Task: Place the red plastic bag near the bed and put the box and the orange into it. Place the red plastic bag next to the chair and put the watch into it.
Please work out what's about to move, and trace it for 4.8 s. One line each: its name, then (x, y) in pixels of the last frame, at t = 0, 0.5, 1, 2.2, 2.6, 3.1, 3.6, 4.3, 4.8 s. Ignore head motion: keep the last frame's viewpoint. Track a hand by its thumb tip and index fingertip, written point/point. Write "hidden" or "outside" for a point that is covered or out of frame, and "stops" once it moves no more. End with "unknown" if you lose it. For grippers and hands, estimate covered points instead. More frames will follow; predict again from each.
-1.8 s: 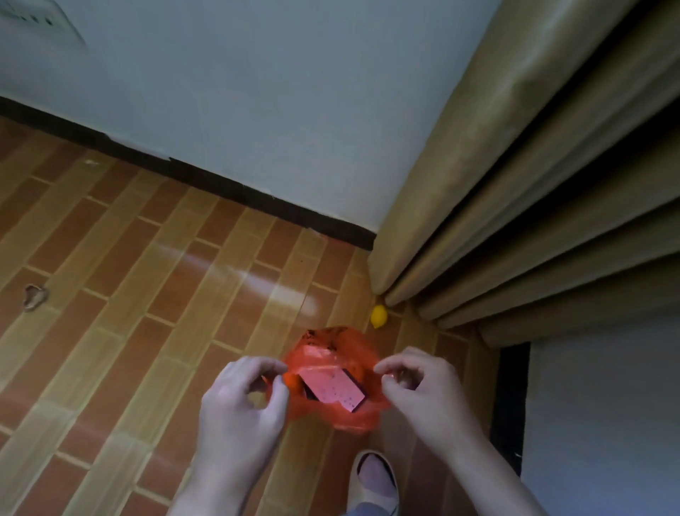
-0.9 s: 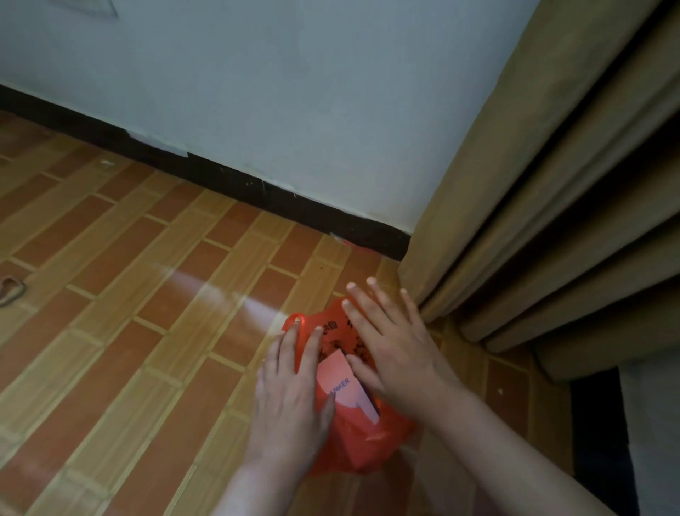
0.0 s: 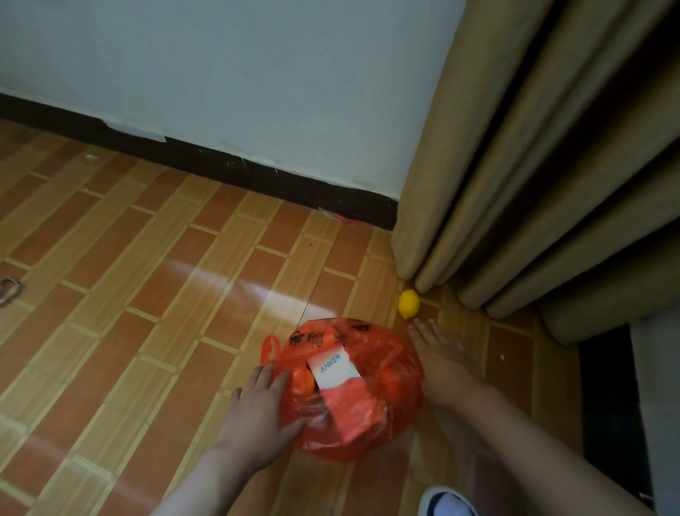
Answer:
red plastic bag: (345, 387) (345, 396) (366, 390) (370, 386) (367, 394) (369, 389) (369, 388) (484, 377) hidden
yellow lemon: (408, 304) (408, 304) (408, 304) (414, 304) (382, 368) (373, 344) (373, 344) hidden hidden
left hand: (311, 412)/(289, 362) (316, 405)/(298, 346) (350, 396)/(344, 339) (343, 394)/(341, 347) (340, 391)/(338, 349) (341, 386)/(343, 351) (349, 366)/(351, 325) (271, 410)/(305, 355) unknown
right hand: (419, 369)/(409, 320) (365, 378)/(336, 345) (433, 378)/(412, 338) (408, 322)/(400, 293) (382, 379)/(370, 337) (422, 350)/(441, 316) (421, 352)/(418, 323) (645, 360)/(618, 323) unknown

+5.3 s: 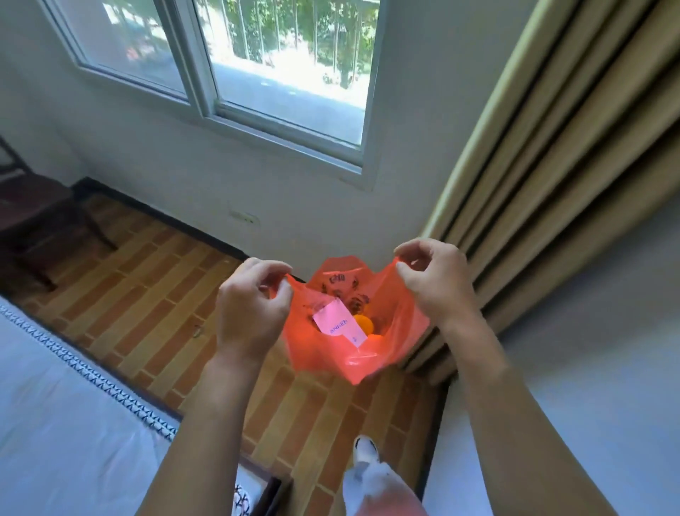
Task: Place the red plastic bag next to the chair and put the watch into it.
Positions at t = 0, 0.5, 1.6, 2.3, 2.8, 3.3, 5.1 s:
red plastic bag: (351, 322) (335, 253) (196, 221) (96, 180) (68, 186) (58, 235) (186, 339)
yellow lemon: (361, 325) (350, 250) (208, 213) (105, 169) (74, 177) (57, 226) (183, 333)
left hand: (282, 279)/(291, 271) (256, 218)/(263, 207) (104, 223)/(104, 207) (18, 211)/(16, 193) outside (2, 271)/outside unknown
right hand: (400, 264)/(394, 256) (371, 190)/(364, 183) (226, 166)/(216, 161) (123, 142)/(110, 139) (87, 150)/(75, 145) (88, 200)/(72, 200) (184, 318)/(186, 318)

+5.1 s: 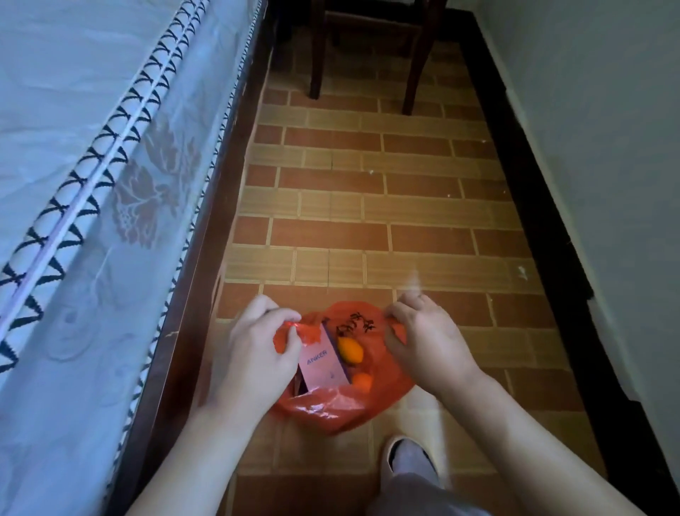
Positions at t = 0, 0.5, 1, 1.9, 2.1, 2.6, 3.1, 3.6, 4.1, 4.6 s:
red plastic bag: (340, 368) (335, 379) (332, 387) (336, 378) (332, 377) (333, 378) (324, 375) (334, 376) (319, 378) (325, 377)

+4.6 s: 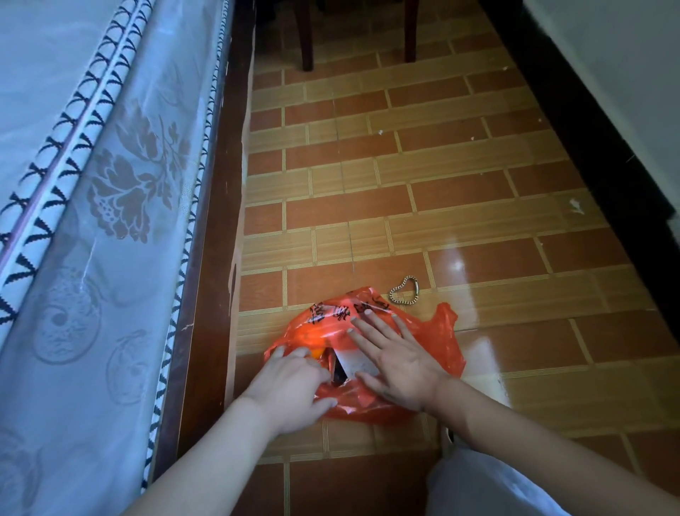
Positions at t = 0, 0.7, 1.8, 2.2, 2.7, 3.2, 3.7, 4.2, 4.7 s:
red plastic bag: (359, 353) (372, 355) (368, 358) (361, 363) (362, 363) (368, 359) (387, 347) (359, 344) hidden
yellow lemon: hidden hidden hidden hidden hidden (383, 335) (382, 329) (397, 335) hidden
metallic beaded bracelet: (405, 291) (397, 293) (360, 265) (328, 338) hidden hidden hidden hidden hidden
left hand: (336, 394)/(329, 377) (312, 351)/(314, 327) (301, 335)/(302, 318) (282, 350)/(285, 325) (288, 340)/(296, 329) (313, 322)/(312, 319) (340, 308)/(339, 301) (303, 403)/(304, 396) unknown
right hand: (357, 369)/(349, 325) (400, 304)/(398, 289) (361, 273)/(377, 278) (335, 340)/(342, 332) (337, 357)/(336, 342) (412, 319)/(424, 297) (434, 308)/(430, 308) (447, 335)/(451, 331) unknown

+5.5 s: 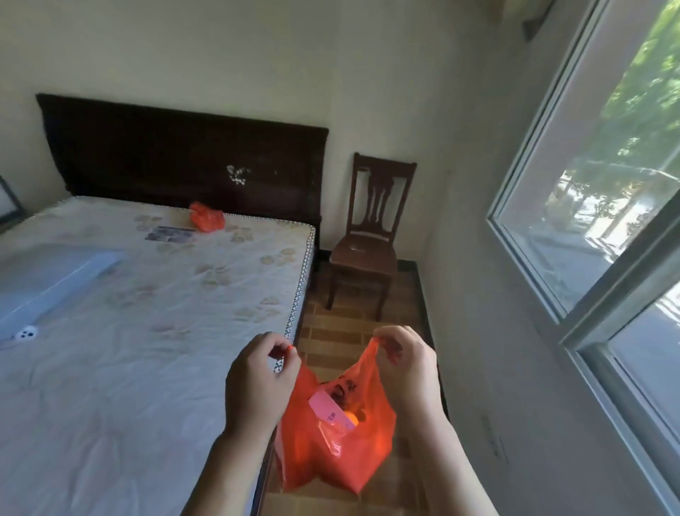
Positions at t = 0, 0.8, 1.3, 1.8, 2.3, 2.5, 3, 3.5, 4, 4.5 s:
red plastic bag: (338, 426) (406, 283) (398, 269) (376, 216) (384, 206) (388, 212) (369, 240) (353, 280) (352, 303) (351, 316)
yellow lemon: (350, 419) (417, 279) (396, 242) (382, 217) (390, 208) hidden hidden hidden hidden hidden
left hand: (290, 356)/(289, 357) (361, 254)/(366, 252) (358, 231)/(363, 227) (350, 200)/(352, 196) (360, 197)/(361, 192) (362, 199)/(364, 194) (353, 248)/(354, 241) (340, 279)/(340, 274) (344, 295)/(341, 293) (341, 311)/(346, 310)
right hand: (383, 350)/(372, 338) (438, 251)/(434, 241) (427, 232)/(421, 224) (404, 200)/(399, 194) (410, 197)/(405, 192) (409, 199)/(404, 193) (388, 247)/(384, 242) (367, 281)/(364, 277) (362, 300)/(358, 298) (355, 304)/(354, 302)

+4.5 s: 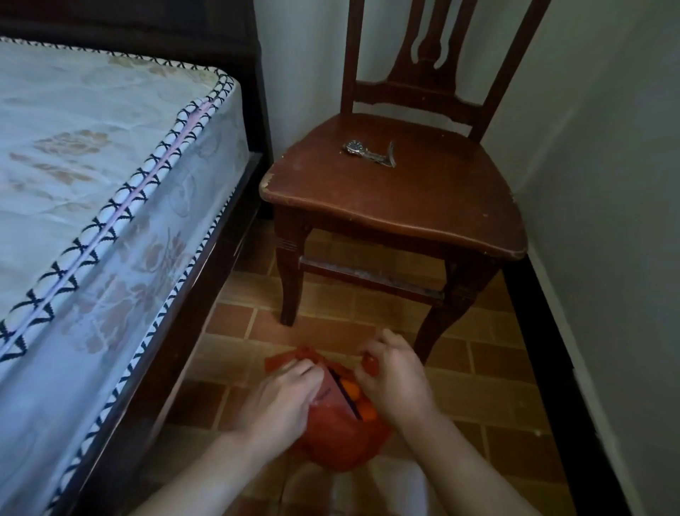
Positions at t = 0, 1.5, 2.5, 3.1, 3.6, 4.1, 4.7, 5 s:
red plastic bag: (338, 415) (311, 429) (327, 424) (318, 431) (312, 439) (301, 393) stops
left hand: (299, 392)/(316, 393) (326, 426)/(330, 403) (321, 426)/(315, 410) (302, 473)/(287, 458) (314, 412)/(308, 420) (324, 234)/(325, 214) (356, 189)/(345, 165) (355, 193)/(341, 165)
right hand: (355, 360)/(354, 349) (328, 404)/(327, 361) (352, 396)/(349, 366) (344, 476)/(340, 445) (331, 424)/(336, 412) (363, 257)/(353, 243) (388, 164)/(389, 129) (392, 166)/(387, 162)

